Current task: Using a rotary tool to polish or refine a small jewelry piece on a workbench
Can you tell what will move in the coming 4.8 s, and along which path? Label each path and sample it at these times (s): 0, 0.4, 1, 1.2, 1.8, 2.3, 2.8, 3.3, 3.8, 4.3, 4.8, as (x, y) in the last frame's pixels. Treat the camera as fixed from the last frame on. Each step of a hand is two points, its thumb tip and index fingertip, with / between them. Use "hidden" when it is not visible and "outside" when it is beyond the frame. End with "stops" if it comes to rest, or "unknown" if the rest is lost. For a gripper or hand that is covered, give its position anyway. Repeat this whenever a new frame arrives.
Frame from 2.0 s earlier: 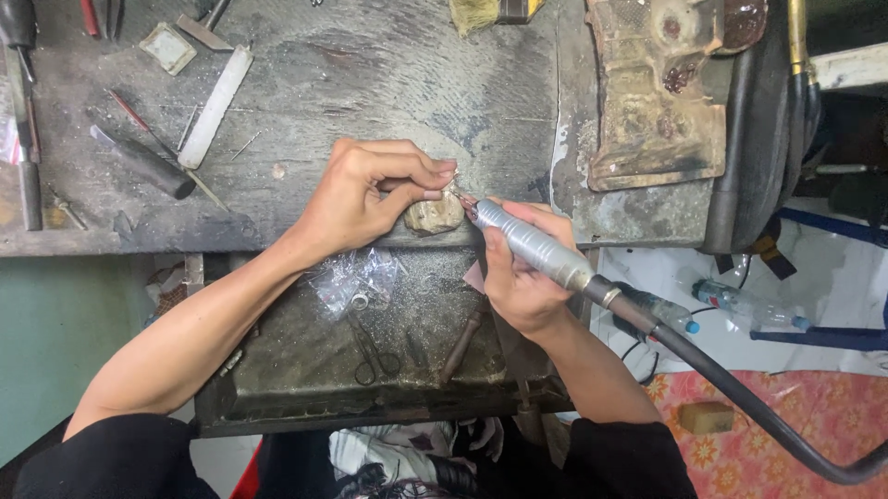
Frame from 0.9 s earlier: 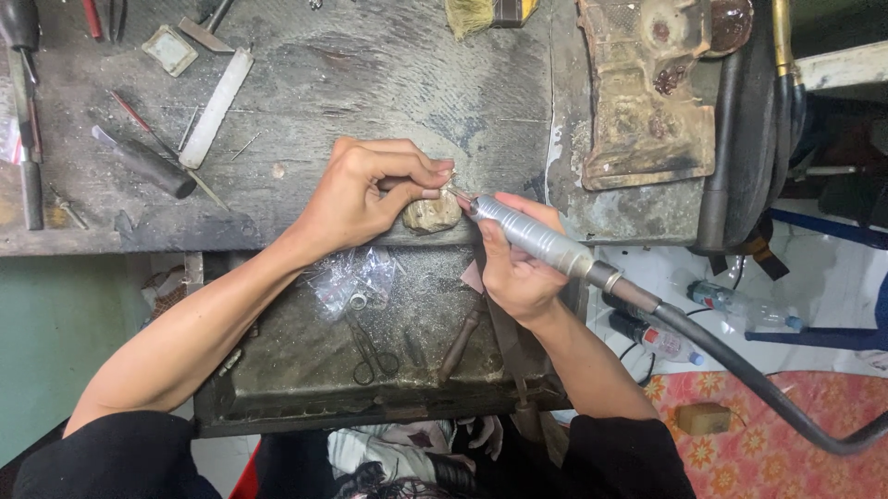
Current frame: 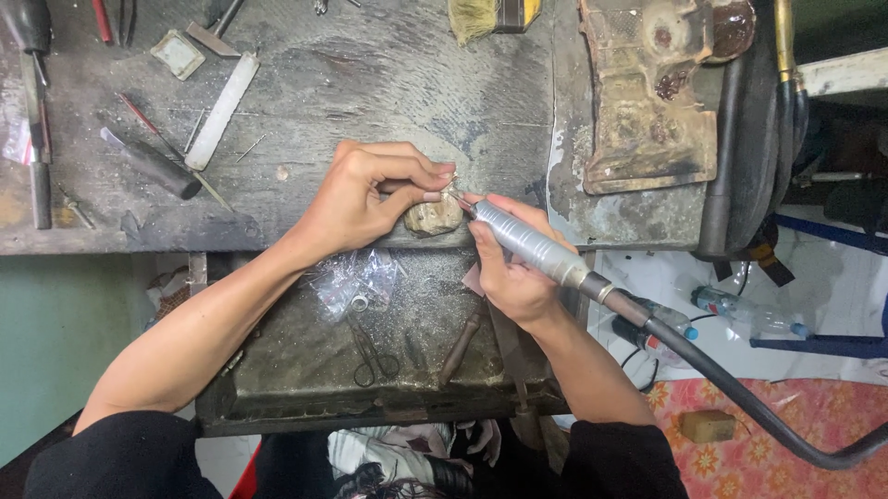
silver rotary tool handpiece: (530, 244) (576, 246) (602, 214) (579, 221) (538, 243) (531, 245) (522, 245) (518, 246) (522, 248) (569, 250) (543, 246)
left hand: (442, 192)/(445, 192) (440, 192)/(451, 169) (436, 191)/(443, 183) stops
right hand: (474, 221)/(493, 201) (534, 223)/(552, 195) (604, 218)/(622, 194) (568, 219)/(593, 209) (511, 232)/(543, 234) (504, 234)/(537, 236) (487, 230)/(524, 230) (480, 230)/(517, 225) (483, 234)/(517, 226) (539, 239)/(578, 237) (511, 230)/(551, 234)

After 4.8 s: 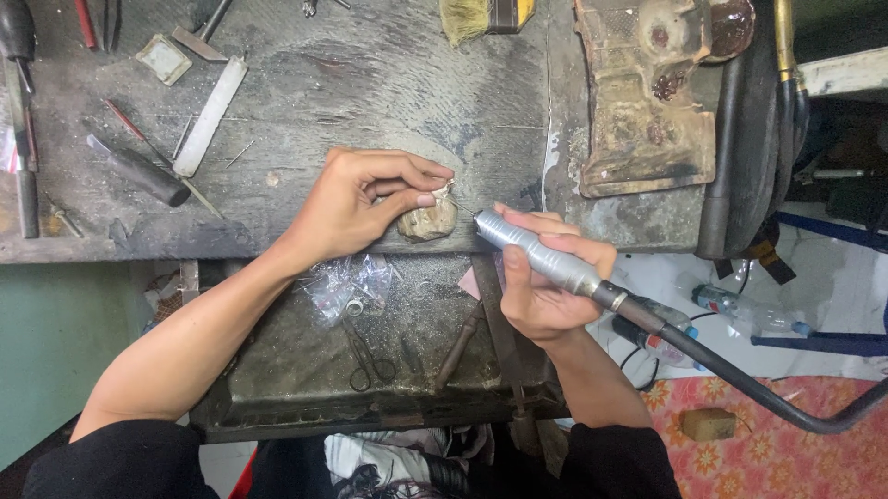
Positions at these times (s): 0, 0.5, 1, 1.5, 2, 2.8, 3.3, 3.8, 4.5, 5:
silver rotary tool handpiece: (538, 254) (534, 250) (525, 240) (528, 244) (524, 249) (551, 255) (528, 261) (525, 254) stops
right hand: (506, 238)/(546, 241) (500, 237)/(539, 238) (483, 225)/(525, 218) (486, 225)/(518, 215) (478, 228)/(516, 221) (527, 240)/(569, 246) (496, 248)/(541, 252) (485, 239)/(530, 238) (481, 236)/(520, 229) (478, 228)/(513, 223)

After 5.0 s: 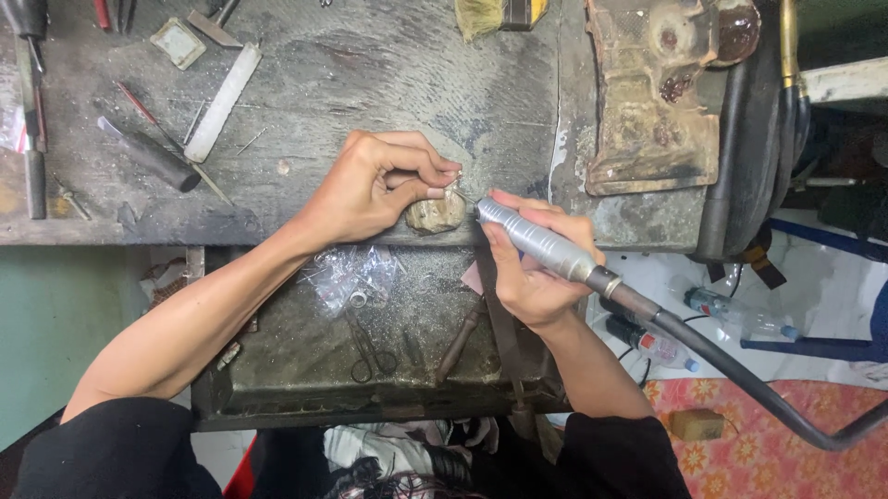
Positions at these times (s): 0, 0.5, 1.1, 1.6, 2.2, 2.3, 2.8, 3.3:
silver rotary tool handpiece: (537, 241) (538, 239) (598, 248) (593, 229) (590, 224) (590, 224) (584, 225) (598, 219)
left hand: (443, 188)/(448, 190) (442, 188)/(447, 189) (442, 188)/(452, 183) (442, 188)/(453, 180) (443, 189)/(459, 170) (444, 190)/(461, 168) (441, 186)/(455, 174) (438, 184)/(454, 169)
right hand: (488, 220)/(522, 216) (480, 215)/(519, 212) (558, 225)/(618, 227) (572, 215)/(650, 207) (571, 211)/(653, 203) (570, 209)/(648, 194) (569, 213)/(632, 196) (605, 192)/(626, 193)

